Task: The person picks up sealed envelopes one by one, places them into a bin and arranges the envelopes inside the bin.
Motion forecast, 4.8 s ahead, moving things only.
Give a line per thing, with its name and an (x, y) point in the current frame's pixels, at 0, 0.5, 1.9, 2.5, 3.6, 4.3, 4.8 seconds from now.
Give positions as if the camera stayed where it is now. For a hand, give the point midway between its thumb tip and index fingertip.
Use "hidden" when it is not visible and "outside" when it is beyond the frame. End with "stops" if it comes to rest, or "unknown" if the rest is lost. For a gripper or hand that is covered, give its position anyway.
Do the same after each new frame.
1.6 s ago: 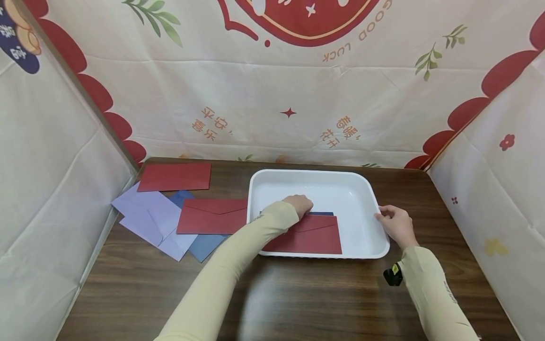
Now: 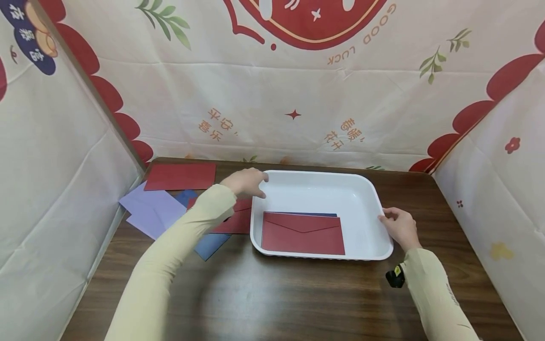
red envelope: (232, 219) (232, 219) (221, 215) stops
left hand: (276, 189) (247, 188) (234, 206) stops

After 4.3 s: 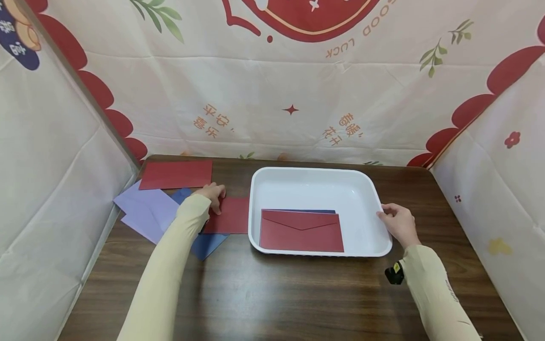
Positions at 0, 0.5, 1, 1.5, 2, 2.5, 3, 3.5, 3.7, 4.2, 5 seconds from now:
red envelope: (220, 217) (219, 216) (217, 215) (214, 216) (211, 216) (205, 215) (202, 213) (196, 210) (196, 207) (205, 202) (242, 201)
left hand: (230, 206) (230, 204) (228, 202) (224, 198) (219, 196) (211, 196) (206, 194) (200, 190) (200, 187) (209, 182) (245, 181)

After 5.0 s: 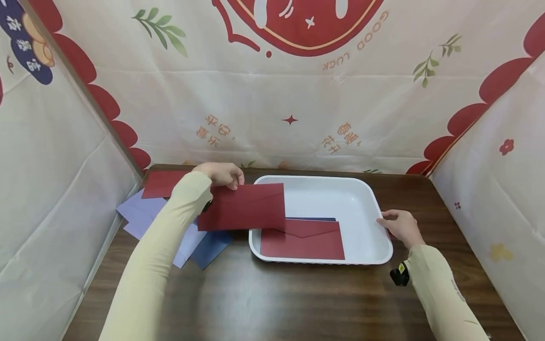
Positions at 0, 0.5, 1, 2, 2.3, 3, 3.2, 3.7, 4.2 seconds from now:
red envelope: (243, 207) (258, 210) (274, 212) (300, 221) (304, 230) (306, 241) stops
left hand: (246, 188) (262, 190) (278, 192) (305, 202) (310, 209) (312, 221) stops

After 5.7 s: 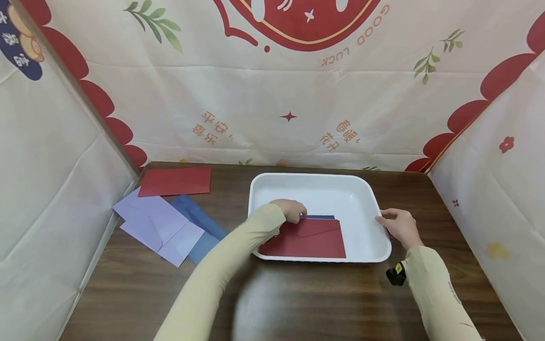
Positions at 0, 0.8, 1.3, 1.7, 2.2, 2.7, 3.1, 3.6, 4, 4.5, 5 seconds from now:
lavender envelope: (150, 218) (150, 218) (150, 218) (150, 218) (139, 213) (143, 214) (147, 217) (153, 221) (159, 221) (162, 222) (168, 221)
lavender envelope: (175, 245) (175, 245) (175, 245) (175, 245) (172, 243) (172, 242) (179, 241) (191, 239) (198, 236) (198, 243) (193, 255)
blue envelope: (202, 224) (202, 224) (202, 224) (202, 224) (202, 224) (202, 224) (193, 223) (203, 218) (209, 215) (209, 214) (208, 220)
left hand: (310, 220) (259, 199) (218, 203) (211, 218) (188, 221) (174, 219) (180, 220) (188, 222) (194, 222) (194, 226) (196, 233)

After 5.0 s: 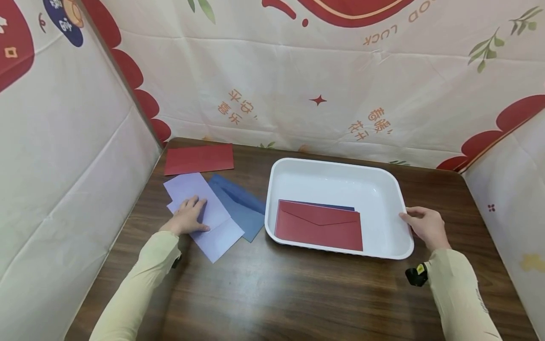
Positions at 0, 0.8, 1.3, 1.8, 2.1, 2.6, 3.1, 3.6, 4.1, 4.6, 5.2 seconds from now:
red envelope: (199, 159) (199, 159) (216, 163) (230, 165) (230, 165) (238, 165) (244, 170) (252, 180) (255, 184) stops
lavender envelope: (196, 202) (196, 204) (201, 206) (206, 202) (207, 202) (209, 197) (212, 195) (214, 195) stops
lavender envelope: (214, 236) (211, 239) (199, 246) (191, 241) (197, 245) (186, 235) (173, 199) (178, 188) (180, 186) stops
blue envelope: (238, 205) (239, 207) (239, 212) (236, 220) (236, 221) (224, 224) (211, 229) (202, 230) (199, 228) (198, 226) (202, 223)
left hand: (216, 213) (217, 210) (216, 213) (218, 209) (223, 209) (219, 203) (216, 202) (223, 197) (224, 197) (225, 198) (233, 184)

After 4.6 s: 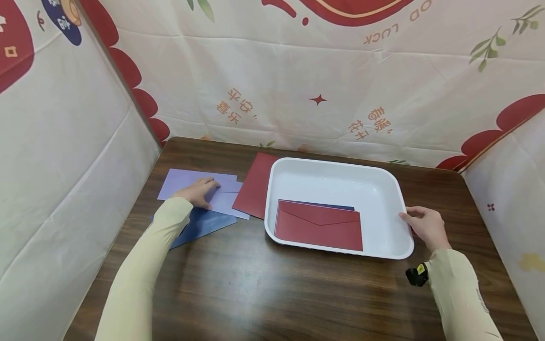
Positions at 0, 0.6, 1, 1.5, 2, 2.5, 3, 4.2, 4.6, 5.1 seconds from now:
lavender envelope: (215, 198) (216, 198) (216, 198) (217, 197) (218, 197) (218, 195) (213, 197) (207, 190) stops
lavender envelope: (181, 182) (181, 182) (181, 182) (181, 182) (181, 182) (178, 183) (178, 183) hidden (176, 209) (176, 209)
left hand: (225, 197) (232, 183) (232, 184) (233, 185) (231, 185) (232, 184) (233, 186) (223, 171) (213, 168) (211, 169)

